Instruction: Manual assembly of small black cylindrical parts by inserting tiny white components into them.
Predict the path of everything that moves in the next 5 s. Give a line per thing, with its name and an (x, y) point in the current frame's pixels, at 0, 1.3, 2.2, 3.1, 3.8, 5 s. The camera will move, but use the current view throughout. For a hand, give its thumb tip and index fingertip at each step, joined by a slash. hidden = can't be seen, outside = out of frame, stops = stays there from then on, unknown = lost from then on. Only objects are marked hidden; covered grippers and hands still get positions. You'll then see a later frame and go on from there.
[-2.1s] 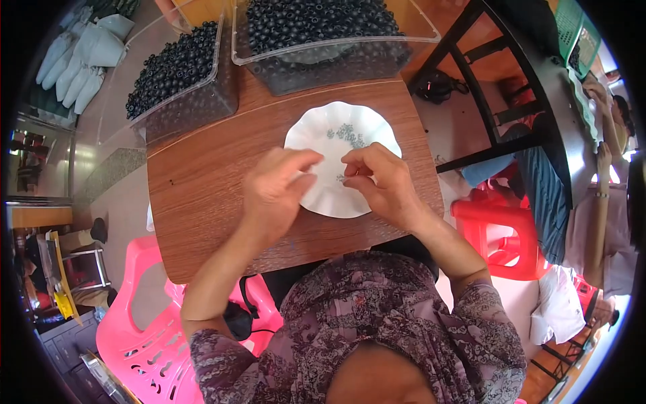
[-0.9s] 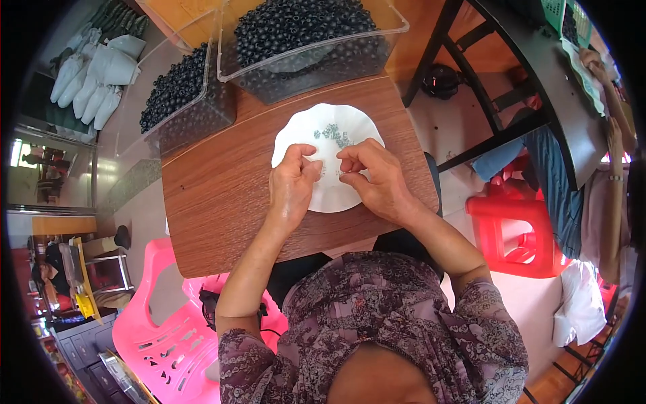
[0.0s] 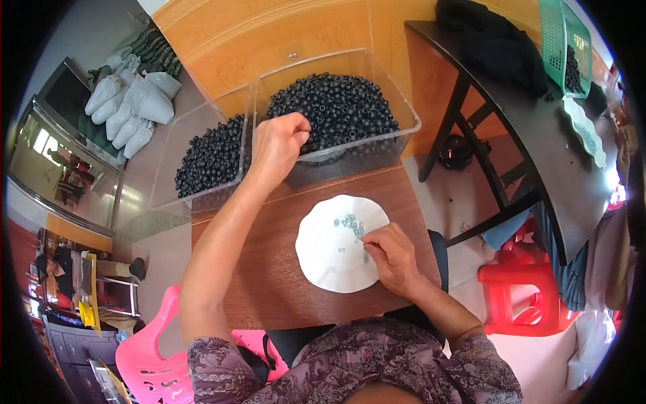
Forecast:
black hollow cylindrical part: hidden (319, 227) (327, 254) (321, 282) (340, 314) (311, 309)
tiny silver spring: hidden hidden (332, 258) (334, 283) hidden hidden
left hand: (304, 135)/(305, 131) (310, 225)/(322, 223) (320, 252)/(330, 247) (315, 285)/(322, 274) (337, 318)/(341, 305) (307, 313)/(313, 303)
right hand: (369, 247)/(370, 242) (368, 246)/(366, 241) (341, 259)/(337, 253) (340, 288)/(338, 281) (354, 323)/(348, 323) (395, 268)/(394, 264)

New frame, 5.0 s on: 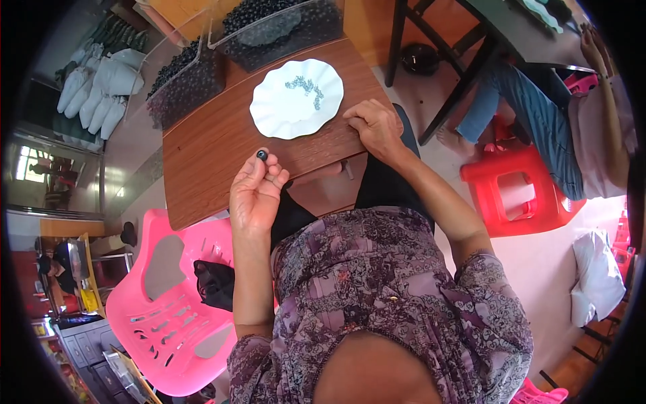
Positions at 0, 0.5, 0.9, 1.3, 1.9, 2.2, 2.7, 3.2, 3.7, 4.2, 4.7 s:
black hollow cylindrical part: (261, 155) (251, 147) (258, 122) (259, 99) (248, 105) (244, 109) (253, 108) (280, 100) (289, 101) (277, 95) (275, 90)
left hand: (257, 158)/(263, 149) (246, 151)/(252, 145) (252, 123)/(260, 113) (255, 102)/(264, 95) (243, 107)/(254, 100) (238, 113)/(249, 105) (248, 111)/(257, 104) (276, 103)/(281, 96) (287, 104)/(290, 97) (273, 97)/(279, 94) (270, 92)/(277, 89)
right hand: (351, 119)/(349, 115) (356, 121)/(354, 118) (344, 100)/(341, 95) (311, 78)/(303, 72) (306, 89)/(297, 84) (302, 96)/(293, 91) (288, 103)/(282, 99) (291, 97)/(285, 87) (294, 97)/(287, 87) (303, 102)/(296, 96) (279, 4)/(276, 0)

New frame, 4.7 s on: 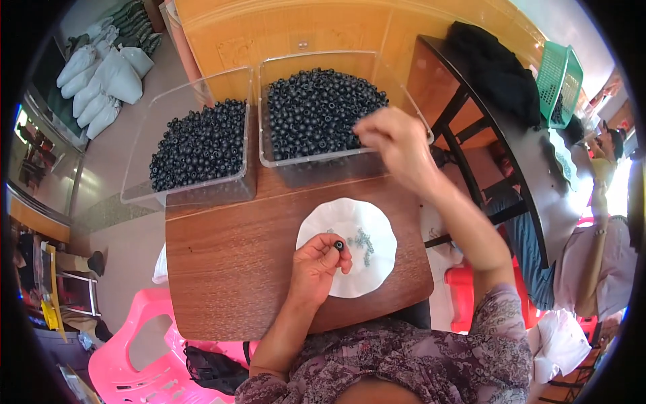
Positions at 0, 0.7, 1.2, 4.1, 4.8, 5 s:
small black plunger insert: hidden hidden hidden hidden (355, 210) (361, 235)
right hand: (367, 135)/(365, 127) (330, 114)/(318, 114) (324, 120)/(324, 118) (338, 132)/(333, 130) (359, 212)/(351, 199) (365, 239)/(361, 224)

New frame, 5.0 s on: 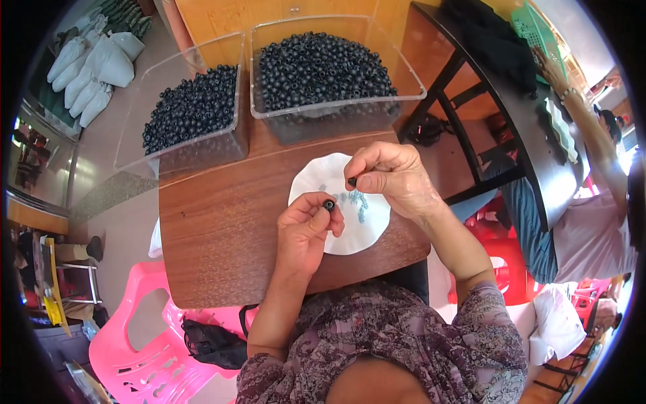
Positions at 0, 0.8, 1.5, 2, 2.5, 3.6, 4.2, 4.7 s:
black hollow cylindrical part: (329, 205) (354, 229) (360, 229) (360, 227) (361, 227) (245, 164) hidden hidden
small black plunger insert: (352, 182) (365, 225) (365, 227) (363, 225) (362, 226) hidden hidden hidden
tiny silver spring: (329, 205) (354, 229) hidden hidden hidden hidden hidden hidden
left hand: (325, 207)/(330, 201) (349, 233)/(355, 223) (357, 233)/(361, 222) (355, 229)/(360, 222) (353, 229)/(360, 221) (246, 166)/(242, 154) (234, 125)/(228, 104) (285, 198)/(283, 190)
right hand: (357, 186)/(351, 171) (370, 230)/(368, 219) (370, 234)/(367, 223) (366, 229)/(363, 219) (363, 234)/(364, 216) (369, 206)/(370, 180) (338, 192)/(331, 183) (336, 216)/(333, 213)

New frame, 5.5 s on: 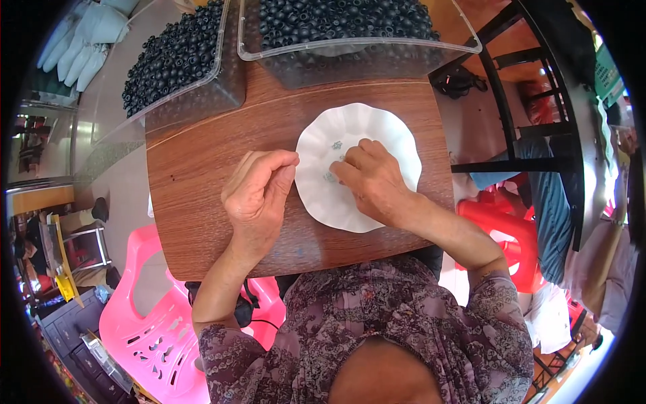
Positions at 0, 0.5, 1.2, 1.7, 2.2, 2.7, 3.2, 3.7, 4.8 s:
tiny silver spring: hidden hidden hidden hidden (348, 180) (348, 189) (359, 192) hidden hidden
left hand: (292, 164)/(291, 156) (290, 170)/(290, 161) (303, 175)/(303, 168) (327, 172)/(327, 168) (340, 185)/(335, 178) (345, 185)/(340, 187) (341, 179)/(338, 197) (335, 194)/(333, 187) (311, 30)/(309, 22)
right hand: (352, 179)/(342, 173) (340, 177)/(333, 174) (342, 173)/(333, 161) (385, 175)/(384, 164) (359, 182)/(359, 167) (355, 191)/(360, 183) (366, 195)/(368, 187) (381, 188)/(385, 181) (385, 185)/(390, 180)

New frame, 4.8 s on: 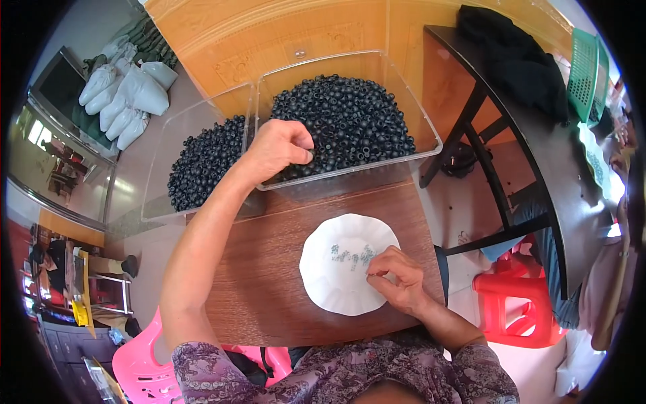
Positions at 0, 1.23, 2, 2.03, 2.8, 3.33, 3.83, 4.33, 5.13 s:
black hollow cylindrical part: (311, 153) (331, 281) (335, 280) (336, 279) (338, 267) (339, 259) (339, 259) (334, 260) (349, 291)
small black plunger insert: hidden hidden hidden hidden hidden hidden hidden (343, 234) (357, 290)
tiny silver spring: hidden (349, 285) (335, 285) (335, 285) (338, 269) (339, 259) (339, 259) (334, 260) (349, 291)
left hand: (309, 158)/(308, 150) (327, 283)/(336, 274) (333, 284)/(337, 273) (333, 284)/(337, 273) (331, 270)/(339, 261) (333, 261)/(342, 254) (332, 261)/(340, 254) (327, 263)/(336, 255) (341, 293)/(350, 284)
right hand: (373, 276)/(374, 272) (353, 290)/(354, 286) (350, 287)/(348, 286) (350, 287)/(347, 286) (347, 290)/(336, 273) (340, 133)/(334, 128) (335, 135)/(333, 134) (349, 241)/(341, 233) (360, 296)/(359, 285)

